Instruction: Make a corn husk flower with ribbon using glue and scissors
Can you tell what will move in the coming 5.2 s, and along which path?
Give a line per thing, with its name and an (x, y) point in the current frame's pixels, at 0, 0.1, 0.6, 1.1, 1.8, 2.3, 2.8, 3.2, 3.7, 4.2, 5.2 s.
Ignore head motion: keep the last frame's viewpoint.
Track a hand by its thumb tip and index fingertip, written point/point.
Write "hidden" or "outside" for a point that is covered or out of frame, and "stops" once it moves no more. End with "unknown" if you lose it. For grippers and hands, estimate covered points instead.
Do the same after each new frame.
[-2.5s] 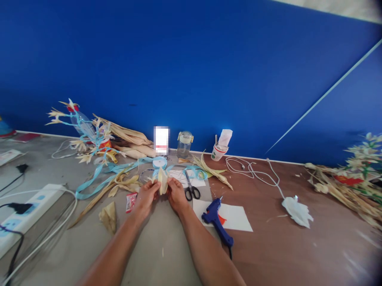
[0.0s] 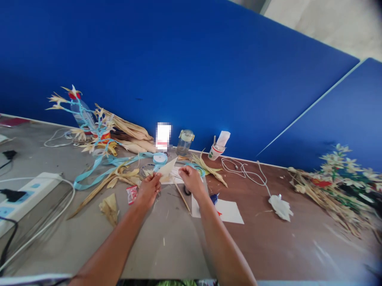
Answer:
pale corn husk piece: (166, 171) (167, 170) (168, 173) (168, 170) (167, 171) (164, 169) (164, 168) (167, 171) (167, 172) (160, 166) (175, 175)
black-handled scissors: (187, 189) (187, 189) (187, 189) (188, 184) (186, 184) (179, 180) (174, 188) (173, 191) (174, 190) (175, 186) (184, 181)
left hand: (164, 172)/(158, 176) (164, 172)/(158, 177) (164, 173)/(157, 177) (165, 174)/(158, 177) (165, 174)/(158, 177) (161, 171)/(154, 176) (161, 170)/(154, 177) (163, 171)/(155, 178) (163, 171)/(156, 178) (162, 171)/(154, 175) (177, 182)/(174, 186)
right hand: (179, 171)/(179, 172) (176, 173)/(175, 175) (166, 182)/(168, 186) (189, 186)/(192, 181) (186, 185)/(184, 184) (176, 184)/(175, 178) (171, 193)/(168, 188) (169, 196)/(165, 190) (171, 194)/(167, 189) (174, 189)/(169, 186) (176, 187)/(180, 177)

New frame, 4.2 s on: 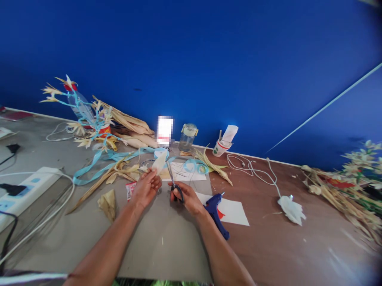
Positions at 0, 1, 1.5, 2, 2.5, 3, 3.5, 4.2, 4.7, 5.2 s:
pale corn husk piece: (159, 164) (174, 173) (169, 171) (157, 165) (156, 164) (154, 164) (154, 164) (155, 164) (155, 164) (152, 163)
black-handled scissors: (174, 185) (185, 179) (187, 179) (169, 193) (168, 192) (167, 193) (166, 193) (166, 192) (166, 192) (176, 190)
left hand: (160, 169)/(153, 173) (176, 181)/(174, 185) (172, 178)/(168, 180) (162, 172)/(154, 177) (162, 172)/(153, 177) (162, 172)/(154, 176) (162, 171)/(154, 176) (164, 173)/(155, 177) (163, 173)/(153, 178) (158, 171)/(152, 175)
right hand: (173, 189)/(168, 184) (175, 186)/(181, 175) (179, 183)/(182, 175) (162, 200)/(164, 190) (163, 199)/(163, 193) (161, 200)/(161, 194) (160, 201)/(161, 195) (160, 200)/(161, 193) (160, 198)/(161, 192) (174, 196)/(171, 190)

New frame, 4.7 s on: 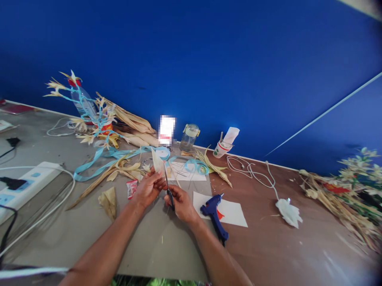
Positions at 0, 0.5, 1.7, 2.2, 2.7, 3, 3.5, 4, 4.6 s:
pale corn husk piece: (158, 163) (154, 161) (178, 180) (178, 181) (177, 181) (175, 175) (167, 172) (170, 173) (175, 180)
black-handled scissors: (168, 191) (178, 189) (188, 181) (189, 181) (189, 180) (187, 180) (186, 189) (189, 179) (189, 177)
left hand: (165, 172)/(155, 176) (161, 170)/(154, 173) (180, 192)/(171, 195) (177, 189)/(170, 194) (174, 184)/(172, 188) (177, 184)/(175, 182) (168, 179)/(165, 181) (171, 181)/(165, 185) (168, 174)/(170, 185)
right hand: (162, 197)/(162, 191) (176, 195)/(173, 189) (180, 186)/(185, 176) (181, 187)/(185, 178) (182, 185)/(186, 177) (181, 184)/(183, 178) (184, 198)/(182, 191) (184, 182)/(188, 175) (182, 181)/(186, 175)

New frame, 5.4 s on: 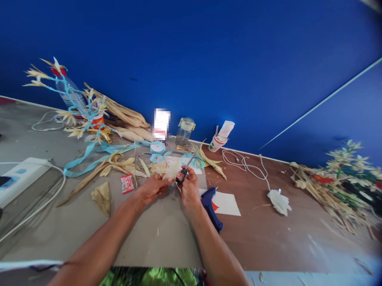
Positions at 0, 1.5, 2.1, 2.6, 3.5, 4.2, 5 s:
pale corn husk piece: (172, 172) (164, 166) (165, 166) (164, 165) (175, 174) (168, 169) (160, 168)
black-handled scissors: (184, 171) (175, 186) (176, 185) (175, 186) (193, 170) (176, 176) (164, 180)
left hand: (175, 179)/(170, 181) (164, 173)/(156, 177) (164, 175)/(155, 179) (163, 174)/(154, 179) (177, 189)/(169, 191) (166, 168)/(164, 169) (163, 166)/(161, 168)
right hand: (177, 173)/(183, 167) (172, 192)/(171, 189) (172, 193)/(171, 188) (172, 196)/(171, 189) (185, 169)/(191, 165) (170, 178)/(172, 169) (161, 186)/(162, 178)

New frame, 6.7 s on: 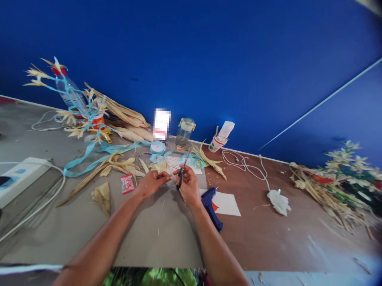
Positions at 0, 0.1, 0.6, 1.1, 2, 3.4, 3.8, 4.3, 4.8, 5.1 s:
pale corn husk piece: (171, 175) (171, 175) (173, 174) (176, 174) (167, 170) (161, 167) (161, 167) (161, 166) (171, 175) (172, 175)
black-handled scissors: (181, 172) (181, 171) (183, 172) (189, 170) (183, 174) (177, 187) (180, 178) (173, 179) (181, 173) (183, 173)
left hand: (173, 178)/(169, 183) (172, 179)/(169, 184) (172, 179)/(171, 180) (176, 176)/(176, 176) (168, 173)/(164, 176) (164, 174)/(159, 176) (165, 172)/(160, 173) (164, 168)/(160, 169) (174, 180)/(170, 182) (174, 179)/(170, 179)
right hand: (173, 177)/(180, 166) (172, 178)/(179, 167) (175, 176)/(182, 168) (181, 172)/(188, 167) (179, 180)/(178, 172) (175, 196)/(172, 188) (177, 184)/(176, 178) (172, 185)/(174, 173) (172, 180)/(178, 169) (176, 177)/(183, 168)

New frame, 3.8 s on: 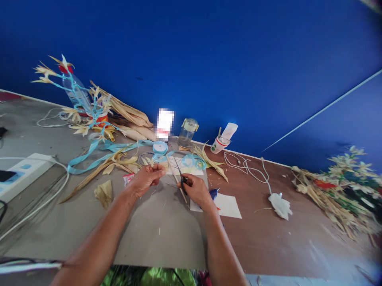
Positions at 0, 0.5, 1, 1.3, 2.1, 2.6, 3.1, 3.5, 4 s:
pale corn husk piece: (164, 167) (163, 166) (174, 175) (174, 175) (174, 176) (164, 165) stops
black-handled scissors: (182, 178) (175, 179) (184, 173) (185, 173) (186, 173) (178, 180) (171, 185) (171, 184) (174, 183)
left hand: (168, 171)/(162, 172) (167, 167)/(162, 169) (176, 180)/(172, 182) (176, 179)/(172, 179) (177, 174)/(172, 177) (167, 166)/(162, 170) (167, 168)/(163, 170) (166, 166)/(160, 171) (165, 165)/(159, 169)
right hand: (179, 184)/(178, 178) (174, 185)/(176, 173) (175, 180)/(181, 169) (178, 177)/(185, 169) (177, 176)/(185, 169) (172, 186)/(174, 176) (169, 191)/(167, 182) stops

